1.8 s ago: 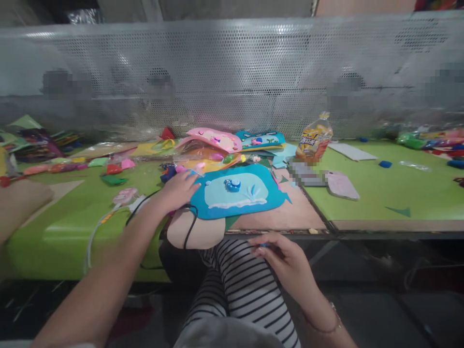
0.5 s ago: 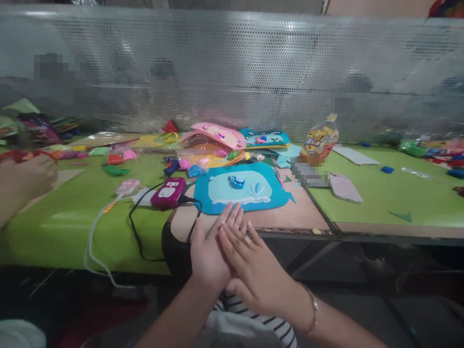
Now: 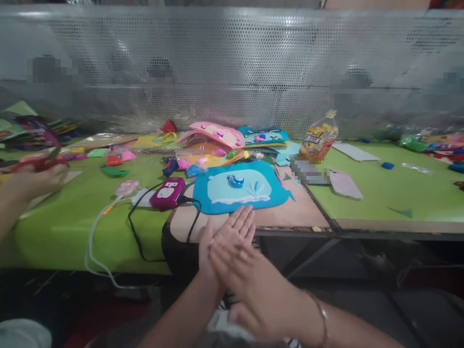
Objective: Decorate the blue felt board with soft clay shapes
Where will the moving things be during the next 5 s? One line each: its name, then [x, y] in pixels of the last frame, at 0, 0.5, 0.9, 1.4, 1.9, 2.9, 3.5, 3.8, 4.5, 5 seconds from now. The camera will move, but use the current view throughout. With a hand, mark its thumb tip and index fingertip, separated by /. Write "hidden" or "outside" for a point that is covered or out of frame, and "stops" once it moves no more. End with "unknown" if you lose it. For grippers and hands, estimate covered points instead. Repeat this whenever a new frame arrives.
small blue clay strip: hidden hidden hidden hidden [241, 218] [254, 180] [254, 183] [255, 183] [254, 183] [251, 186]
left hand: [217, 216]/[242, 207] [220, 215]/[246, 207] [224, 216]/[247, 208] [225, 216]/[244, 205] [228, 208]/[244, 203] [204, 188]/[226, 179] unknown
right hand: [224, 307]/[211, 251] [228, 299]/[214, 249] [231, 304]/[215, 249] [234, 273]/[222, 234] [239, 223]/[237, 219] [248, 170]/[254, 174] [248, 177]/[253, 180] [249, 175]/[255, 179] [248, 176]/[253, 180] [248, 178]/[251, 182]

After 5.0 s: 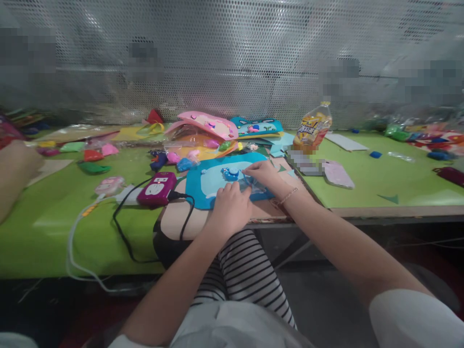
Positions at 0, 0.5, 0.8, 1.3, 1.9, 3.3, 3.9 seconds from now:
left hand: [246, 200]/[252, 190] [251, 194]/[247, 185] [251, 193]/[246, 187] [251, 194]/[247, 186] [239, 191]/[237, 189] [247, 189]/[245, 178] [250, 196]/[248, 183]
right hand: [242, 172]/[245, 176] [243, 173]/[243, 177] [243, 175]/[242, 175] [252, 172]/[242, 170] [253, 173]/[240, 170] [279, 160]/[278, 163] unknown

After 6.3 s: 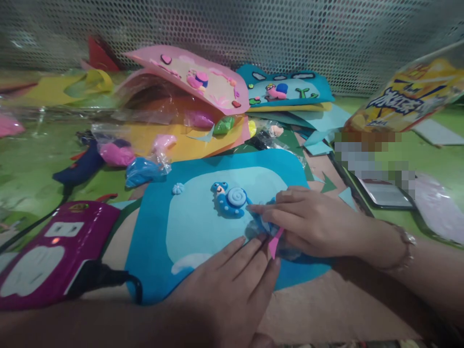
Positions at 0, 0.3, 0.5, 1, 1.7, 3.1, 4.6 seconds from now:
pink plastic sculpting tool: [276, 239] [286, 237] [317, 196] [303, 194] [305, 196] [305, 187] [319, 253]
left hand: [277, 337]/[279, 263] [278, 336]/[280, 263] [279, 338]/[280, 265] [272, 329]/[280, 264] [270, 331]/[280, 265] [270, 326]/[280, 263] [270, 310]/[271, 255]
right hand: [277, 228]/[260, 218] [283, 220]/[258, 212] [302, 203]/[277, 207] [285, 194]/[275, 212] [282, 197]/[274, 217] [287, 184]/[284, 211] [292, 241]/[277, 237]

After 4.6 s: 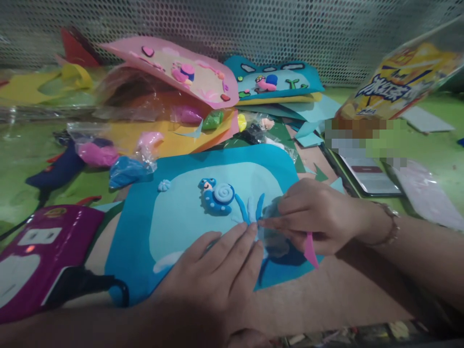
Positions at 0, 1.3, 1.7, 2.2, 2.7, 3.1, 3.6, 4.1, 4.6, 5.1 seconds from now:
pink plastic sculpting tool: [309, 244] [308, 210] [311, 212] [331, 228] [320, 237] [332, 241] [343, 261] [342, 260] [339, 259] [330, 254]
left hand: [262, 304]/[262, 249] [284, 323]/[278, 271] [285, 326]/[277, 272] [281, 323]/[277, 268] [273, 319]/[272, 261] [262, 299]/[276, 259] [276, 319]/[277, 275] [278, 329]/[274, 274] [274, 321]/[276, 277] [270, 340]/[274, 266]
right hand: [282, 233]/[268, 231] [274, 215]/[284, 237] [281, 217]/[285, 238] [287, 235]/[286, 246] [286, 239]/[283, 246] [284, 233]/[271, 223] [283, 247]/[274, 240] [286, 247]/[263, 240] [285, 247]/[261, 237] [277, 235]/[259, 224]

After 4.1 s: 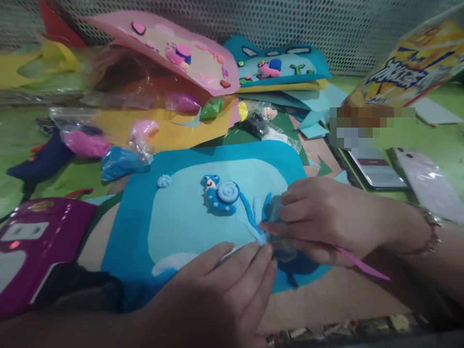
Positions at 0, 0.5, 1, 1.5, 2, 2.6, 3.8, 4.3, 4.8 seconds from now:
pink plastic sculpting tool: [349, 256] [347, 255] [336, 250] [329, 233] [331, 233] [308, 242] [329, 217] [303, 206] [291, 214]
left hand: [281, 325]/[276, 268] [277, 316]/[278, 272] [272, 334]/[277, 261] [250, 279]/[269, 242] [255, 280]/[270, 242] [280, 326]/[277, 265] [268, 315]/[265, 257] stops
right hand: [290, 242]/[265, 235] [289, 242]/[263, 232] [281, 230]/[261, 218] [281, 209]/[268, 205] [278, 209]/[260, 198] [268, 229]/[242, 207] [296, 216]/[265, 210] [269, 219]/[265, 221] [268, 217]/[262, 226]

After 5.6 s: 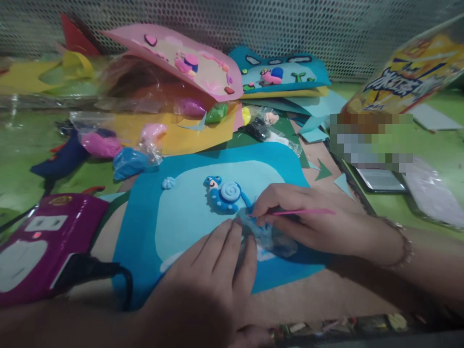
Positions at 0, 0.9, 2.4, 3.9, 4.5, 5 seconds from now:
pink plastic sculpting tool: [294, 213] [291, 192] [299, 176] [295, 179] [298, 167] [296, 168]
left hand: [261, 321]/[253, 241] [261, 310]/[252, 246] [273, 336]/[283, 260] [277, 332]/[284, 263] [281, 334]/[284, 263] unknown
right hand: [266, 216]/[257, 223] [269, 199]/[258, 206] [281, 176]/[272, 186] [280, 185]/[272, 193] [279, 172]/[275, 180] [278, 174]/[272, 182]

